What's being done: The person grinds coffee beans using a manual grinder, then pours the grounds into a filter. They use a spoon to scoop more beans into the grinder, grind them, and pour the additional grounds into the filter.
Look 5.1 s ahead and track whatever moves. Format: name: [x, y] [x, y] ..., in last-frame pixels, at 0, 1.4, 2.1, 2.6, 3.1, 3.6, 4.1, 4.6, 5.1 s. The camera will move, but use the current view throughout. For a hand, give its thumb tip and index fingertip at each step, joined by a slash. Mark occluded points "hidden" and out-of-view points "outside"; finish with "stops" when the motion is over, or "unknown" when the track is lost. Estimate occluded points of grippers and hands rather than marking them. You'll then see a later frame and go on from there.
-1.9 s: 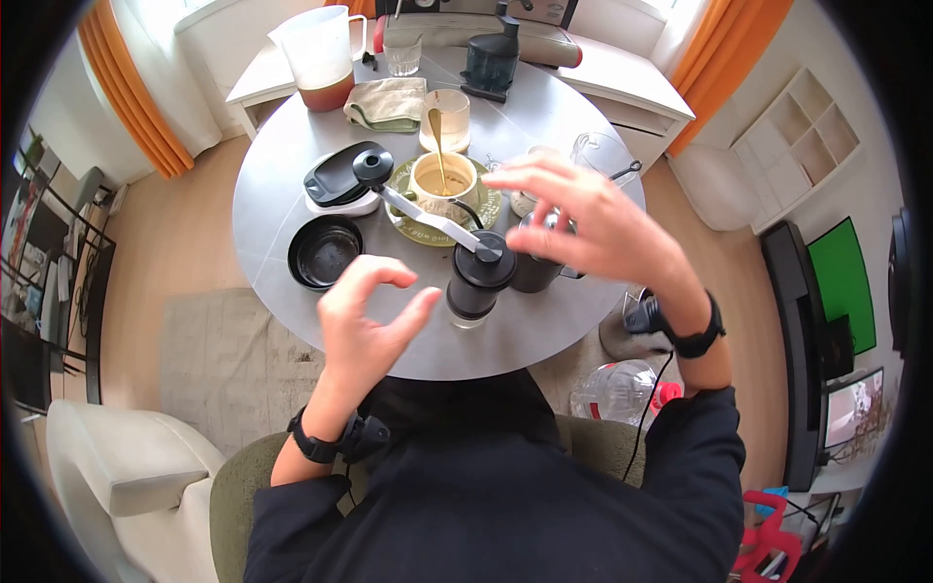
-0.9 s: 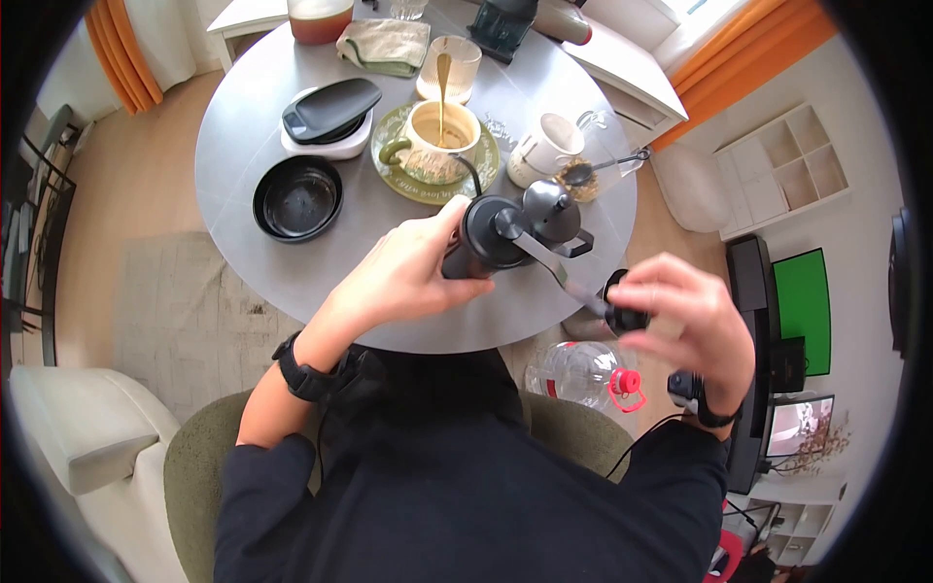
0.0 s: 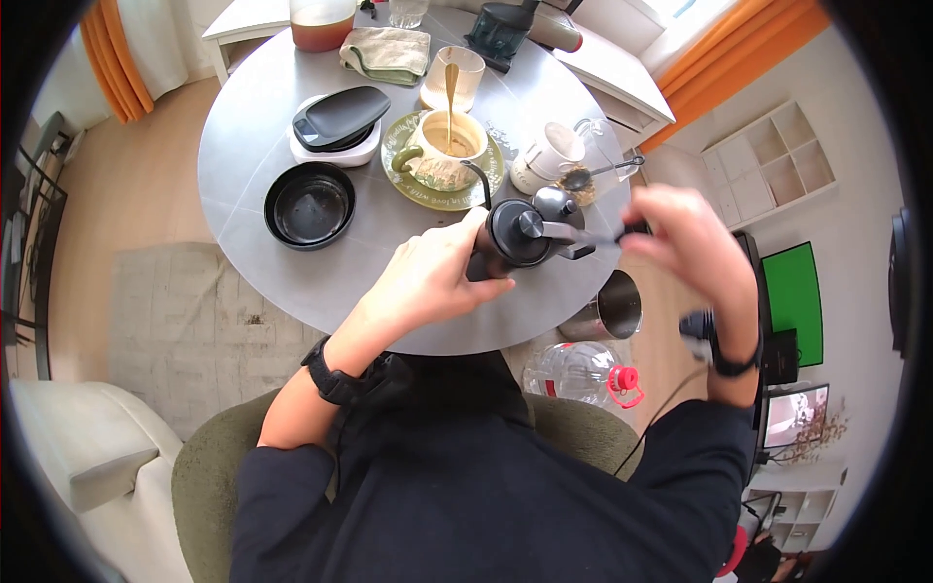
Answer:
black manual coffee grinder with crank: [510, 240] [507, 241] [496, 244] [493, 239] [487, 239] [487, 242] [499, 215] [490, 240] [495, 238]
right hand: [631, 247]/[629, 219] [548, 415]/[534, 397] [602, 186]/[602, 155] [585, 406]/[569, 388] [393, 155]/[396, 122] [640, 261]/[625, 228] [401, 302]/[406, 266] [576, 154]/[566, 123] [633, 369]/[618, 349]

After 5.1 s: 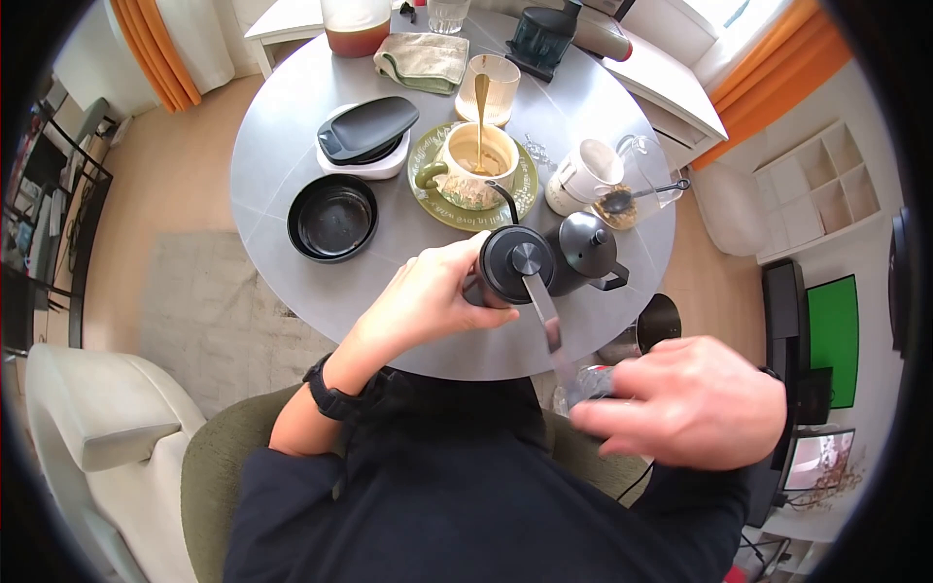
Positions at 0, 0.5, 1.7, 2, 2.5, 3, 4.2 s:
black manual coffee grinder with crank: [510, 270] hidden [511, 266] [511, 267] [512, 269] [520, 246] [520, 225]
left hand: [507, 314]/[501, 271] [521, 309]/[513, 274] [510, 312]/[503, 263] [512, 312]/[503, 256] [508, 312]/[502, 259] [518, 303]/[506, 256] [509, 296]/[503, 246]
right hand: [633, 434]/[618, 414] [347, 290]/[354, 250] [454, 426]/[460, 407] [380, 177]/[387, 135] [654, 287]/[657, 244] [402, 397]/[395, 345] [354, 331]/[375, 274]

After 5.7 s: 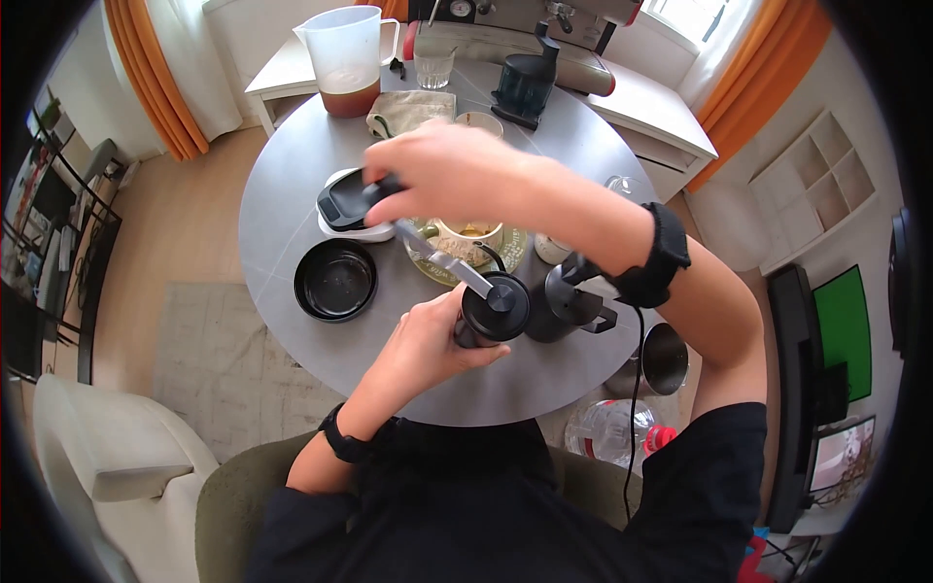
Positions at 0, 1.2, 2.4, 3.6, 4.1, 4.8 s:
black manual coffee grinder with crank: [491, 310] [488, 317] [473, 342] [479, 329] [495, 309] [490, 311]
left hand: [500, 350]/[484, 305] [496, 351]/[480, 316] [495, 345]/[485, 299] [473, 329]/[451, 296] [501, 349]/[487, 300] [502, 350]/[487, 307]
right hand: [379, 229]/[389, 188] [345, 297]/[348, 246] [359, 324]/[354, 286] [348, 288]/[362, 246] [612, 283]/[622, 240] [351, 260]/[375, 215]

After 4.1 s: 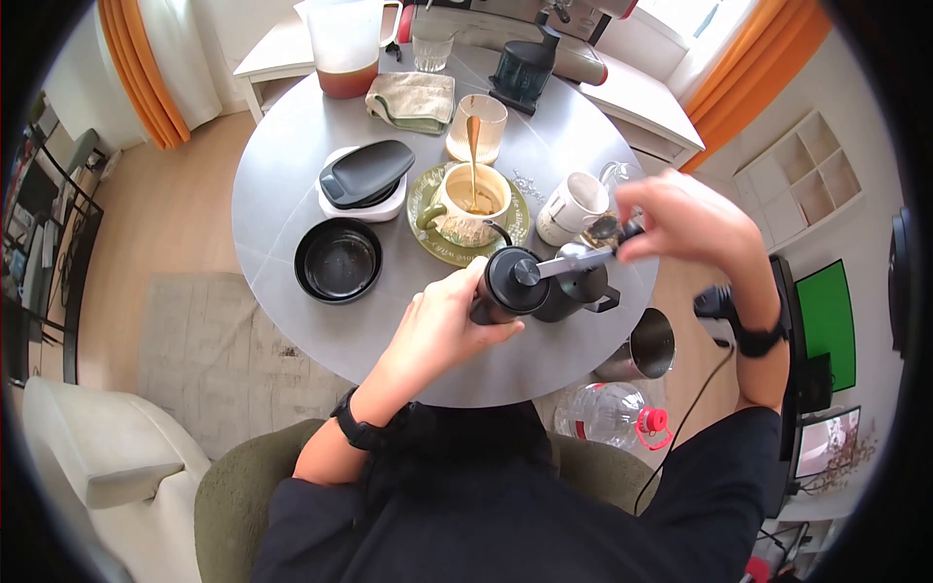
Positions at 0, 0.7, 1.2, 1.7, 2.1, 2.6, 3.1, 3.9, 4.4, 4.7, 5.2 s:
black manual coffee grinder with crank: [510, 287] [508, 289] [510, 285] [517, 279] [507, 286] [511, 285] [499, 314] [511, 284] stops
right hand: [624, 262]/[632, 221] [369, 236]/[393, 189] [626, 278]/[646, 243] [411, 402]/[421, 373] [483, 159]/[514, 139] [631, 418]/[633, 380] [365, 287]/[369, 241] [618, 427]/[625, 390] [362, 242]/[373, 196] [521, 164]/[536, 139] [558, 458]/[558, 435]

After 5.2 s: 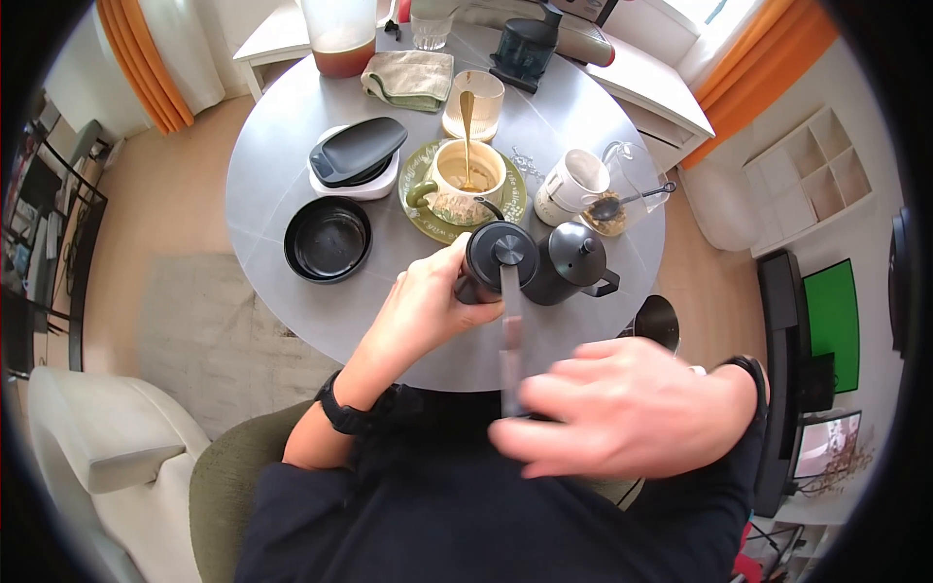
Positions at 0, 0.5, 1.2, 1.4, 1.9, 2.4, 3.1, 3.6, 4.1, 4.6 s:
black manual coffee grinder with crank: [497, 264] [495, 265] [497, 261] [492, 273] [499, 260] [502, 234] [495, 262] [482, 290] [497, 261] [497, 256]
right hand: [540, 455]/[539, 430] [419, 142]/[435, 106] [441, 420]/[437, 394] [332, 244]/[341, 194] [633, 268]/[644, 223] [375, 361]/[363, 312] [640, 354]/[638, 313] [335, 267]/[352, 214] [631, 255]/[634, 212] [392, 417]/[389, 371]

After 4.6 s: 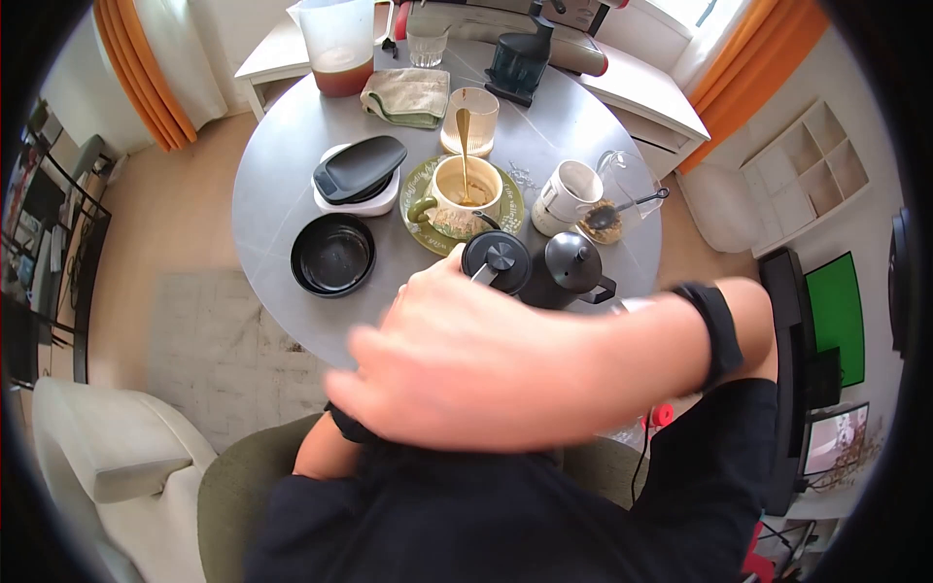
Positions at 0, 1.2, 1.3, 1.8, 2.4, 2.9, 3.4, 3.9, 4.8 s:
black manual coffee grinder with crank: [494, 265] [495, 237] [485, 285] [496, 270] [476, 303] [494, 269] [495, 256] [492, 270] [491, 270]
left hand: [512, 307]/[489, 266] [492, 320]/[479, 278] [497, 312]/[477, 269] [500, 309]/[481, 271] [501, 318]/[485, 269] [499, 310]/[478, 271] [487, 297]/[480, 273] [502, 310]/[483, 269] [504, 310]/[487, 264]
right hand: [398, 416]/[395, 373] [363, 359]/[371, 310] [341, 266]/[347, 216] [627, 264]/[622, 221] [347, 287]/[362, 244] [617, 256]/[625, 219] [383, 367]/[372, 328] [565, 185]/[581, 160] [394, 166]/[423, 135]

